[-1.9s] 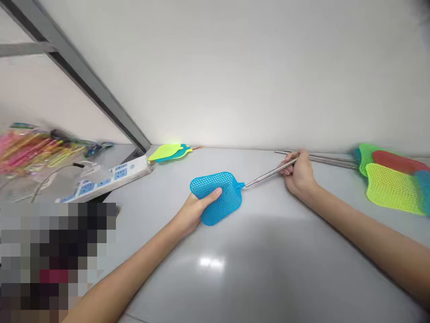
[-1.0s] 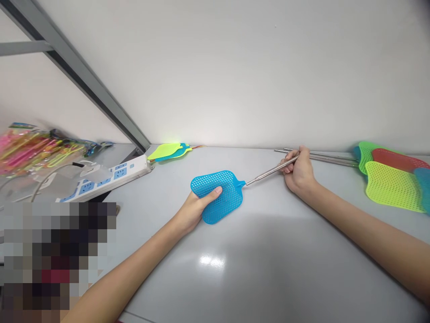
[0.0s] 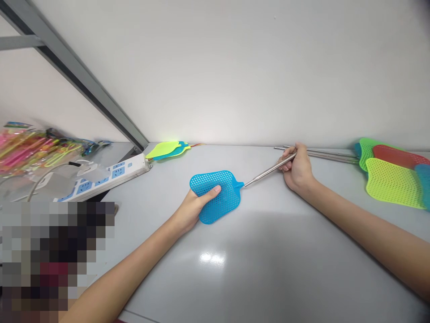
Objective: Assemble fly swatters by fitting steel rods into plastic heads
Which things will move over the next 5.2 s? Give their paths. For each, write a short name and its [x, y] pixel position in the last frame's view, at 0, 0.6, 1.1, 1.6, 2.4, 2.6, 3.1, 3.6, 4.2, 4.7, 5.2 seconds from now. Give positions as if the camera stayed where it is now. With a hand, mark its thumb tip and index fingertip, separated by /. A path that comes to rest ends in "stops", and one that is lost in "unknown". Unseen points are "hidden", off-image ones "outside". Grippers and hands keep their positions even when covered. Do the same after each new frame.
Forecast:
left hand: [220, 188]/[223, 178] [221, 188]/[223, 179] [222, 188]/[225, 182] [221, 189]/[226, 183] [222, 188]/[225, 182] [221, 187]/[226, 181] [222, 188]/[226, 182] [222, 188]/[227, 183] [223, 188]/[227, 184] stops

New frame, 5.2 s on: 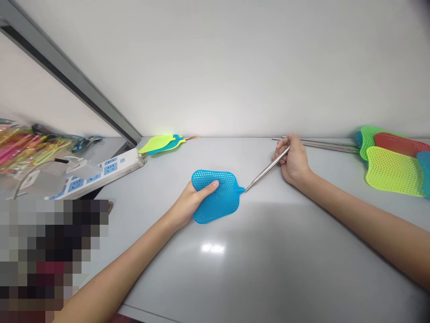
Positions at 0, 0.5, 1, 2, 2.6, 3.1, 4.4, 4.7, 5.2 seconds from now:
right hand: [290, 133]/[283, 147] [289, 134]/[283, 147] [288, 135]/[281, 148] [288, 134]/[281, 148] [291, 131]/[283, 147] [297, 131]/[286, 145] [303, 142]/[294, 154] [301, 145]/[296, 155] [298, 146]/[297, 156]

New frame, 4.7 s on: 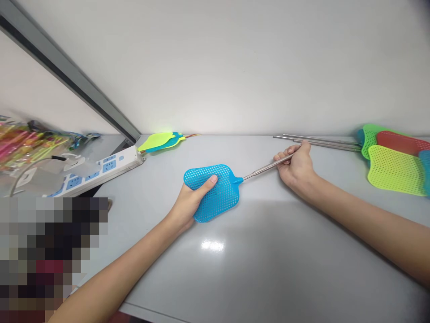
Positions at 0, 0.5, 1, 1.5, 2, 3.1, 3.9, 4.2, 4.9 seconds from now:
blue plastic swatter head: [213, 192] [215, 195] [215, 197] [215, 197] [217, 204] [218, 205] [217, 203] [215, 202] [219, 206]
left hand: [216, 178]/[219, 174] [219, 181]/[220, 176] [221, 186]/[222, 183] [224, 190]/[226, 189] [224, 191]/[224, 186] [221, 187]/[224, 183] [218, 185]/[224, 183] [220, 188]/[223, 182] [223, 190]/[225, 185]
right hand: [303, 142]/[298, 153] [300, 144]/[299, 154] [299, 143]/[300, 153] [295, 146]/[299, 154] [296, 142]/[297, 154] [294, 144]/[298, 155] [296, 141]/[296, 155] [303, 133]/[295, 147] [304, 133]/[309, 155]

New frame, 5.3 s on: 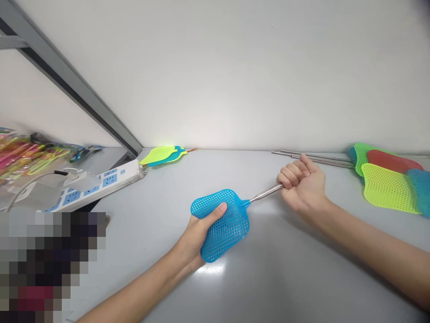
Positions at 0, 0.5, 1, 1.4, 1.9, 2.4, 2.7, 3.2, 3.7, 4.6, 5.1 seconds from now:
blue plastic swatter head: [222, 223] [222, 224] [223, 224] [214, 216] [177, 154] [133, 170] [170, 171] [191, 183] [198, 184] [200, 160] [259, 187]
steel telescopic rod: [278, 188] [280, 189] [287, 185] [282, 180] [254, 160] [219, 201] [215, 260] [230, 259] [239, 259] [229, 243] [201, 259]
left hand: [226, 206]/[229, 201] [227, 206]/[229, 203] [226, 206]/[231, 202] [212, 194]/[223, 191] [130, 173]/[177, 160] [149, 168]/[169, 162] [185, 178]/[197, 180] [210, 184]/[228, 187] [223, 193]/[242, 206] [224, 200]/[227, 222] [233, 221]/[234, 244]
right hand: [303, 155]/[308, 177] [306, 156]/[311, 178] [316, 148]/[322, 175] [310, 148]/[318, 169] [280, 154]/[269, 158] [242, 205]/[225, 208] [225, 267]/[207, 281] [233, 239]/[241, 277] [237, 236]/[250, 273] [239, 223]/[225, 245] [270, 161]/[256, 157]

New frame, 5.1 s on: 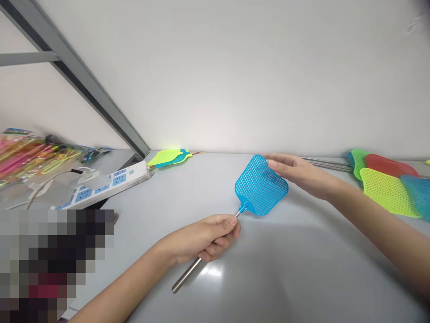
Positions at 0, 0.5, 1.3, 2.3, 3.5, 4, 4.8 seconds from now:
blue plastic swatter head: [261, 186] [287, 226] [289, 230] [289, 235] [283, 221] [289, 225] [297, 237]
steel telescopic rod: [206, 251] [214, 242] [213, 237] [211, 244] [211, 228] [216, 242] [217, 246]
left hand: [236, 217]/[237, 239] [244, 242]/[239, 249] [243, 238]/[239, 244] [242, 246]/[238, 252] [237, 229]/[233, 237] [241, 240]/[233, 251] [241, 246]/[236, 257]
right hand: [271, 162]/[258, 159] [282, 225]/[267, 217] [277, 223]/[267, 220] [276, 227]/[267, 226] [281, 214]/[266, 209] [282, 229]/[274, 226] [284, 239]/[304, 251]

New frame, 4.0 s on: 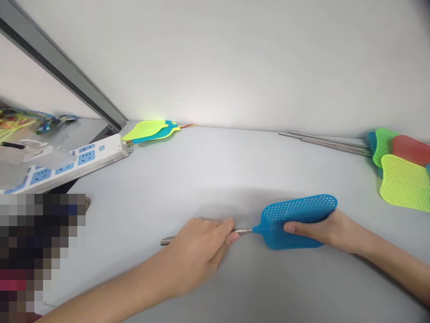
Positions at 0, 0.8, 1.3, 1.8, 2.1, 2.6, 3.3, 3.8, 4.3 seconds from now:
blue plastic swatter head: [296, 223] [301, 233] [307, 237] [306, 238] [305, 238] [305, 239] [310, 227] [328, 219] [314, 182]
steel telescopic rod: [206, 237] [206, 239] [205, 242] [205, 242] [206, 240] [205, 242] [209, 245] [224, 243] [232, 230]
left hand: [236, 235]/[225, 245] [234, 240]/[229, 251] [235, 243]/[227, 255] [233, 245]/[226, 256] [227, 245]/[227, 254] [227, 246]/[228, 254] [245, 243]/[250, 250] [245, 242]/[233, 264] [242, 225]/[238, 247]
right hand: [286, 227]/[276, 220] [286, 236]/[307, 248] [288, 242]/[312, 257] unknown

